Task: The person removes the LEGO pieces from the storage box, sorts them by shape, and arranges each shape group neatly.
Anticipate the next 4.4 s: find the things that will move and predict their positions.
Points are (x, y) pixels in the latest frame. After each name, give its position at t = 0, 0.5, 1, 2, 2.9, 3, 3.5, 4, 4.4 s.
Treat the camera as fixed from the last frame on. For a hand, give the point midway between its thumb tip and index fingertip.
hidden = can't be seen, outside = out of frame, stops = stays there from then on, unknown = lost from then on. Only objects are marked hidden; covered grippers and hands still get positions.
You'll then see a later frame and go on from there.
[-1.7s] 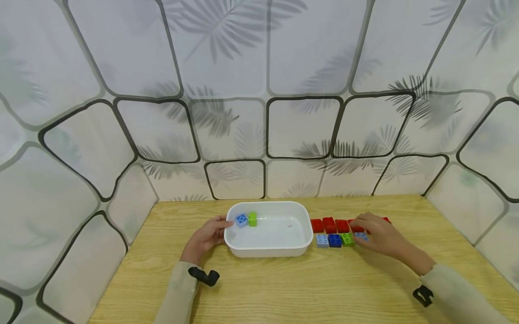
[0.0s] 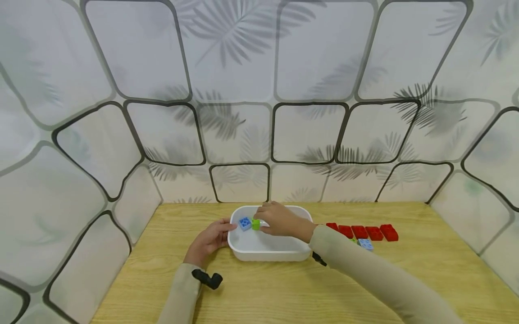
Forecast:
lime green square LEGO brick: (255, 223) (255, 223) (255, 224) (258, 229) (262, 235) (263, 236) (264, 235) (272, 233) (284, 227)
right hand: (257, 224) (254, 224) (253, 225) (256, 228) (260, 237) (260, 238) (264, 237) (271, 235) (282, 230)

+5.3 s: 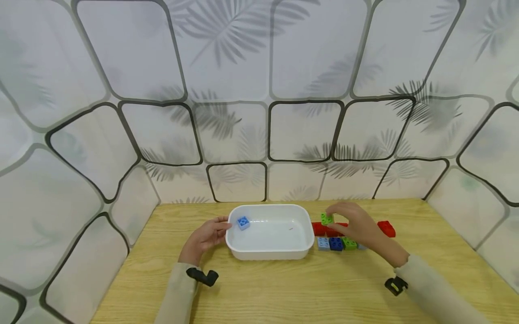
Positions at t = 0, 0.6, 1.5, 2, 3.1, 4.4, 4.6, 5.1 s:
lime green square LEGO brick: (328, 219) (365, 223) (377, 239) (377, 241) stops
right hand: (326, 222) (363, 226) (376, 241) (375, 244) (377, 246) (375, 246) (376, 245) (371, 237)

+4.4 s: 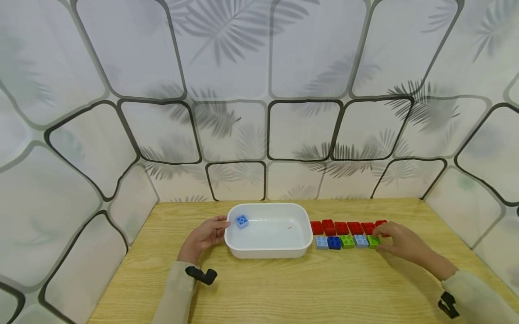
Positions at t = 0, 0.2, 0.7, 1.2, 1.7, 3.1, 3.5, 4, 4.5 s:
right hand: (373, 245) (374, 244) (369, 236) (343, 223) (305, 212) (241, 221) (238, 221) (239, 222) (243, 223)

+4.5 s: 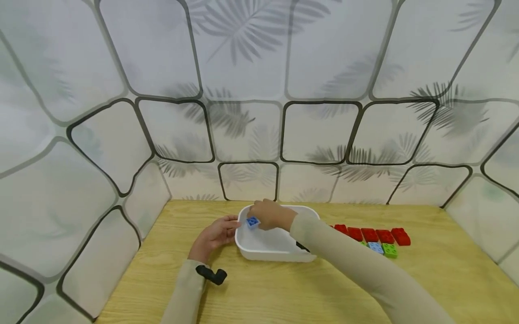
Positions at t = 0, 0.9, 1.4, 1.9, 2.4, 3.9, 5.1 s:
light blue square LEGO brick: (253, 222) (254, 228) (260, 230) (263, 230) (269, 229) (364, 217) (409, 239)
right hand: (254, 224) (253, 230) (260, 228) (263, 227) (266, 229) (365, 217) (408, 237)

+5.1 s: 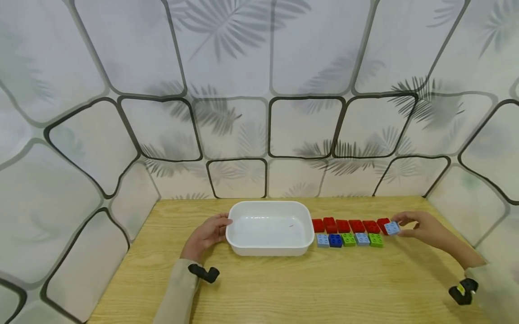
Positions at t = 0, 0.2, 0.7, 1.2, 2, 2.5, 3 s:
light blue square LEGO brick: (392, 229) (392, 233) (390, 238) stops
right hand: (392, 227) (392, 232) (390, 239) (391, 239) stops

